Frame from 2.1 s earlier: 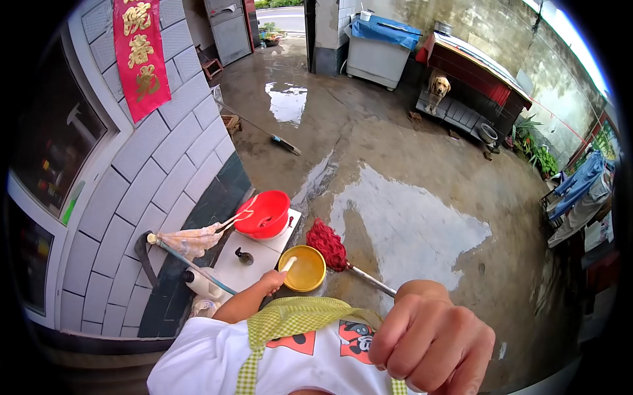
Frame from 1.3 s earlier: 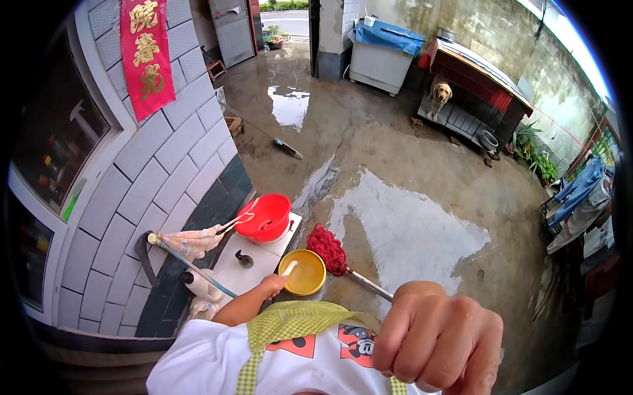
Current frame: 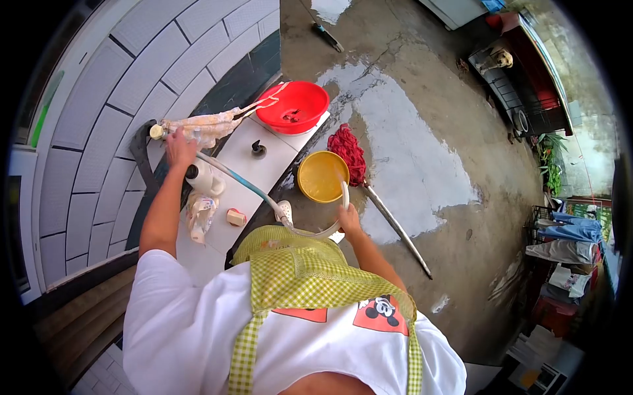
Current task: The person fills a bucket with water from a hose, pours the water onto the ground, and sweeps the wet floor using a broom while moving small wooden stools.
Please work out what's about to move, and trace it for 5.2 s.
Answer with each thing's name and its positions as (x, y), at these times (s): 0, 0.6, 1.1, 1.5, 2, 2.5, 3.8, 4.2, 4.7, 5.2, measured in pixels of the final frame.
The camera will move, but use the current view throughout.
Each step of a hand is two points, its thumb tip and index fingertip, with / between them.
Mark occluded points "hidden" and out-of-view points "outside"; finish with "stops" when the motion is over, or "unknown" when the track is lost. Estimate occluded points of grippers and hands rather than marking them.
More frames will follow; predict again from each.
blue and white water hose: (269, 200) (265, 209) (265, 211) (266, 213) (275, 216) (285, 220) (276, 215) (276, 214) stops
left hand: (193, 141)/(182, 127) (166, 131)/(152, 130) (166, 121)/(157, 133) (168, 135)/(173, 139) (316, 179)/(316, 180) (334, 179)/(336, 177) (165, 135)/(160, 123) (164, 132)/(158, 125) (164, 127)/(154, 129) (165, 126)/(158, 132)
right hand: (340, 205)/(342, 206) (338, 213)/(337, 219) (340, 212)/(337, 215) (342, 211)/(340, 213) (346, 211)/(343, 216) (342, 209)/(341, 213) (355, 213)/(353, 218) (355, 215)/(353, 221) (351, 213)/(351, 215) (349, 211)/(349, 215)

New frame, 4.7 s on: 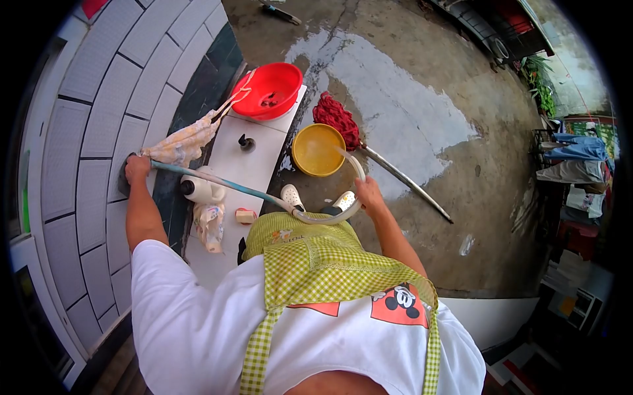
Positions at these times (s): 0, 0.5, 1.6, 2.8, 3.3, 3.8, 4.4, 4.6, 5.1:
blue and white water hose: (280, 202) (277, 201) (277, 199) (277, 198) (277, 198) (277, 195) (278, 188) (278, 193) (278, 198)
right hand: (357, 180)/(357, 182) (354, 178)/(355, 183) (354, 176)/(355, 182) (354, 175)/(355, 177) (355, 175)/(356, 177) (357, 173)/(359, 178) (366, 169)/(367, 172) (362, 169)/(364, 173) (358, 176)/(359, 180)

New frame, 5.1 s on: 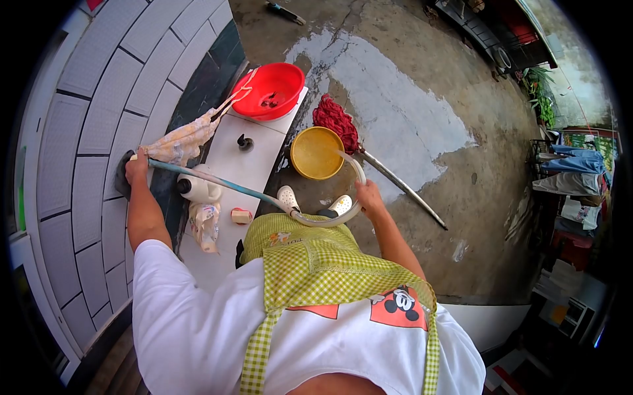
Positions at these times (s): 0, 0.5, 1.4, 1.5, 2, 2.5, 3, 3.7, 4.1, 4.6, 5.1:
blue and white water hose: (276, 202) (277, 203) (276, 202) (276, 203) (276, 202) (276, 200) (276, 200) (270, 174) (266, 173) (262, 175) (261, 176)
left hand: (142, 148)/(134, 164) (139, 148)/(134, 163) (139, 149)/(134, 163) (138, 148)/(135, 163) (139, 149)/(135, 163) (137, 151)/(134, 163) (138, 151)/(134, 163) (320, 179)/(314, 181) (328, 172)/(320, 177) (305, 168)/(300, 176) (305, 169)/(300, 177)
right hand: (357, 183)/(358, 187) (357, 183)/(358, 187) (357, 182)/(358, 187) (357, 182)/(358, 183) (356, 180)/(356, 182) (356, 179)/(356, 182) (356, 180)/(356, 183) (343, 164)/(341, 170) (333, 157)/(331, 163) (334, 145)/(334, 145) (325, 171)/(329, 169)

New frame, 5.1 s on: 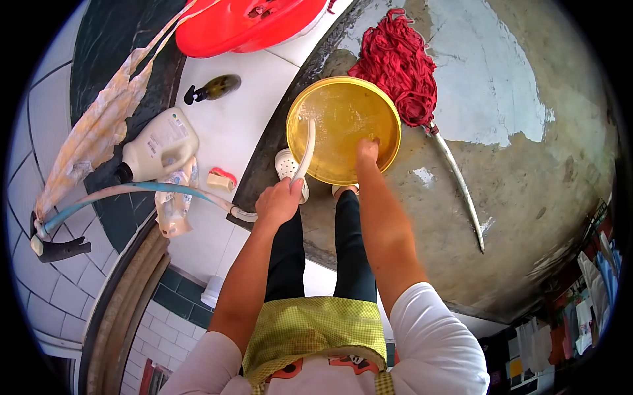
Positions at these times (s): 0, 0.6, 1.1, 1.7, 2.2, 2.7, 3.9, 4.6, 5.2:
blue and white water hose: (205, 195) (206, 192) (202, 194) (209, 202) (211, 200) (208, 203) (193, 244) (192, 262) (191, 264)
left hand: (298, 182)/(290, 189) (300, 187)/(290, 195) (297, 206)/(286, 210) (298, 209)/(285, 212) (301, 210)/(288, 213) (298, 212)/(284, 219) (299, 298)/(287, 293) (41, 228)/(34, 222) (31, 235)/(35, 226)
right hand: (360, 142)/(369, 136) (364, 117)/(360, 115) (397, 99)/(395, 90) (422, 169)/(409, 156) (379, 165)/(371, 159) (373, 171)/(366, 165) (330, 257)/(325, 251) (313, 273)/(309, 269) (311, 274)/(302, 274)

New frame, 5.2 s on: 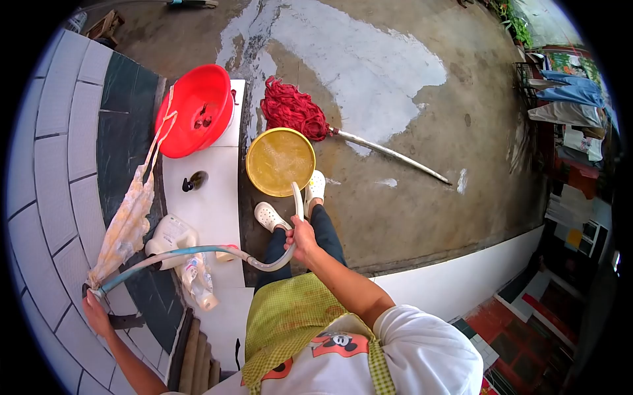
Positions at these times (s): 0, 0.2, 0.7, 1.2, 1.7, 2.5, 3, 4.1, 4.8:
blue and white water hose: (229, 251) (225, 252) (221, 251) (223, 251) (222, 252) (203, 225) (193, 195) (222, 146) (218, 168)
left hand: (87, 292)/(88, 294) (89, 292)/(88, 295) (90, 292)/(91, 300) (90, 296)/(87, 299) (89, 294)/(87, 294) (96, 295)/(87, 287) (92, 293)/(90, 297) (148, 209)/(137, 195) (86, 313)/(84, 319)
right hand: (296, 216)/(293, 221) (294, 218)/(292, 222) (296, 219)/(293, 220) (298, 218)/(297, 219) (297, 217)/(296, 219) (277, 161)/(277, 166) (280, 127)/(274, 132) (283, 109)/(283, 112) (274, 124)/(275, 127)

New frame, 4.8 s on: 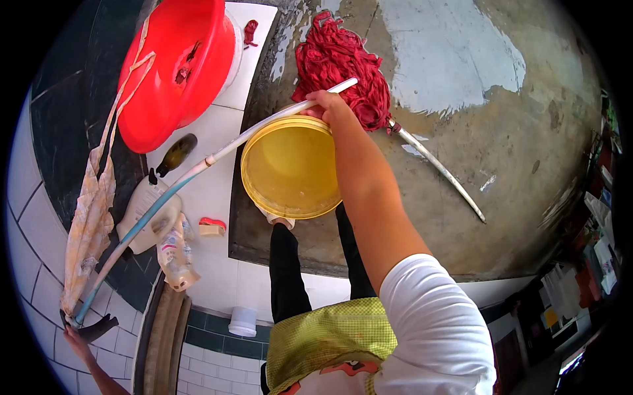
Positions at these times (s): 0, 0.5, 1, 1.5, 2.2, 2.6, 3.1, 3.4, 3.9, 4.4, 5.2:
blue and white water hose: (194, 172) (181, 178) (181, 178) (170, 189) (154, 192) (171, 176) (168, 182) stops
yellow plastic bucket: (292, 166) (292, 166) (292, 166) (297, 176) stops
red string mop: (387, 120) (387, 120) (387, 120) (387, 120) (364, 112) (351, 110) (346, 110) stops
cream faucet knob: (69, 328) (69, 328) (69, 328) (69, 328) (69, 328) (69, 328) (69, 328) (69, 328) (69, 334) (70, 336) (78, 338)
left hand: (69, 325)/(68, 324) (68, 321)/(62, 318) (190, 193)/(187, 183) (282, 102)/(268, 94) (287, 110)/(287, 101) (290, 110)/(285, 100) (123, 258)/(133, 261) (80, 354)/(89, 353) (66, 324)/(73, 324) (68, 325)/(68, 321) (237, 170)/(258, 170)
right hand: (307, 96)/(307, 99) (337, 106)/(343, 112) (335, 134)/(338, 123) (343, 195)/(348, 181) (363, 120)/(365, 111) (352, 123)/(358, 99) (382, 202)/(387, 195) (380, 209)/(384, 202) (387, 230)/(392, 223) (380, 227)/(385, 221) (359, 178)/(339, 179)

